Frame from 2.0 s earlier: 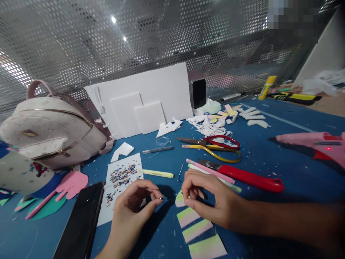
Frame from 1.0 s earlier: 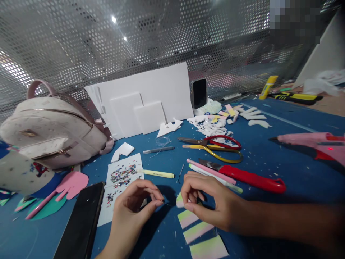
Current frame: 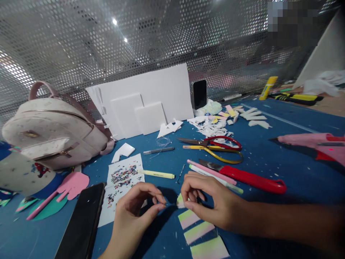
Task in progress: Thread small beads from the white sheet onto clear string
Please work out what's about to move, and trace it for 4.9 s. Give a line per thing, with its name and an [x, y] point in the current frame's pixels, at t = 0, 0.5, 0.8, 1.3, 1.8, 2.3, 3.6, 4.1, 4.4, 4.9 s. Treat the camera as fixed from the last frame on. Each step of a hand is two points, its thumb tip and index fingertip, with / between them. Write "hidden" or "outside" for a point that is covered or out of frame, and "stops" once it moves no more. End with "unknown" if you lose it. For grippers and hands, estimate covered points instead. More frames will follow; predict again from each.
clear string with small beads: [180, 182] [179, 182] [178, 182] [177, 184] [180, 189] [176, 187] [178, 182] [178, 182] [179, 181] [180, 179]
left hand: [163, 200]/[160, 195] [166, 205]/[173, 211] [167, 202]/[172, 210] [173, 205]/[173, 223] [181, 221]/[183, 244] [164, 189]/[164, 203] unknown
right hand: [188, 202]/[187, 204] [188, 204]/[186, 206] [186, 203]/[185, 205] [185, 216]/[182, 212] [183, 193]/[185, 196] [187, 193]/[179, 191] [184, 207]/[185, 211] [184, 207]/[185, 212] [184, 208]/[185, 213] [185, 206]/[186, 210]

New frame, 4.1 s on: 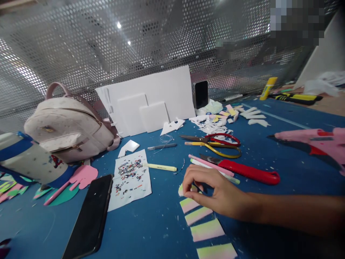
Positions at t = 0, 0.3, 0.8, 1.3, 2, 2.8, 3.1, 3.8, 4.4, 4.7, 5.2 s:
clear string with small beads: [180, 171] [181, 170] [182, 169] [182, 168] [182, 168] [183, 168] [182, 168] [182, 168] [183, 167] [185, 167] [186, 166]
right hand: [185, 193]/[186, 196] [185, 193]/[186, 197] [186, 191]/[187, 195] [186, 193]/[187, 196] [186, 192]/[187, 196] [188, 192]/[188, 195] [189, 194]/[189, 197] [188, 188]/[190, 189] [188, 188]/[190, 190] [188, 187]/[190, 189] [188, 178]/[190, 181]

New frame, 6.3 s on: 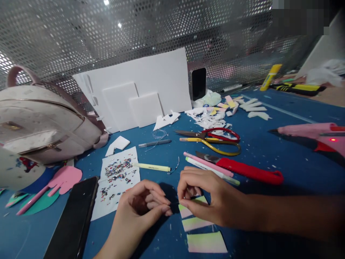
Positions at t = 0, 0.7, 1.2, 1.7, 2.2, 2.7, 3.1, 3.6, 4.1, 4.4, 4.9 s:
left hand: [170, 202]/[163, 196] [170, 205]/[164, 200] [166, 202]/[170, 207] [173, 208]/[185, 213] [179, 203]/[186, 206] [177, 200]/[179, 205] [178, 189]/[173, 196] [165, 184]/[156, 190] [170, 196]/[164, 197] [169, 197]/[167, 194] [169, 196]/[168, 196]
right hand: [183, 200]/[184, 203] [184, 202]/[186, 206] [184, 202]/[186, 206] [184, 187]/[187, 191] [183, 187]/[186, 191] [183, 188]/[187, 191] [182, 186]/[186, 189] [180, 185]/[184, 189] [182, 193]/[183, 196] stops

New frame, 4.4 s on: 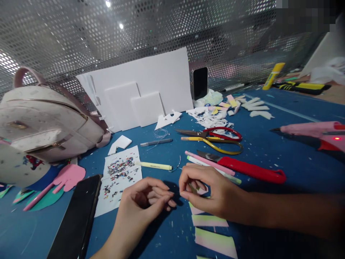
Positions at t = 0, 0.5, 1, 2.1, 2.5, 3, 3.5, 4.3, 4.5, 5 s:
left hand: [171, 195]/[169, 191] [171, 193]/[169, 193] [171, 194]/[170, 193] [174, 196]/[173, 201] [177, 199]/[176, 206] [179, 206]/[184, 225] [174, 202]/[177, 210] [173, 202]/[177, 209] [172, 199]/[174, 199] [170, 196]/[165, 181]
right hand: [185, 194]/[186, 196] [184, 194]/[185, 195] [185, 193]/[185, 195] [182, 198]/[184, 200] [183, 202]/[179, 199] [191, 177]/[186, 175] [181, 204]/[177, 204] [177, 201]/[182, 201] [180, 196]/[183, 198] [181, 194]/[183, 198]

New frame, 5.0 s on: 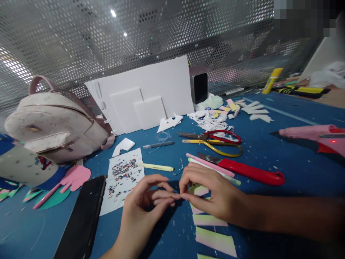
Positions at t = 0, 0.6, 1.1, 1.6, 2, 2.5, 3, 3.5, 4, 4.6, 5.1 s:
left hand: [172, 195]/[167, 181] [170, 193]/[162, 176] [174, 194]/[165, 177] [176, 198]/[167, 180] [175, 199]/[168, 180] [173, 197]/[165, 179] [174, 198]/[167, 180] [176, 201]/[171, 186] [180, 201]/[185, 207] [177, 200]/[182, 206] [173, 196]/[178, 203]
right hand: [182, 194]/[184, 197] [183, 195]/[185, 197] [183, 194]/[185, 197] [184, 197]/[185, 201] [184, 199]/[185, 202] [186, 197]/[186, 200] [185, 197]/[187, 200] [184, 202]/[183, 203] [188, 185]/[185, 189] [181, 198]/[181, 201] [180, 198]/[183, 202]

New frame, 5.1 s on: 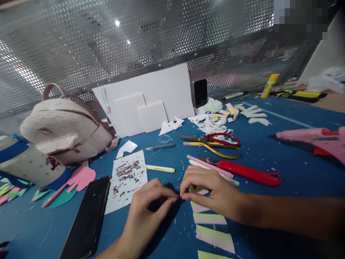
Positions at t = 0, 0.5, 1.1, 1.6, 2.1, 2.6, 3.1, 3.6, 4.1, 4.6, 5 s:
left hand: [175, 195]/[179, 202] [161, 187]/[165, 193] [120, 180]/[121, 186] [122, 181]/[121, 186] [120, 181]/[120, 185] [139, 175]/[135, 178] [176, 205]/[173, 198] [176, 207]/[172, 202] [175, 205]/[172, 200] [175, 204]/[173, 196] [174, 203]/[172, 196]

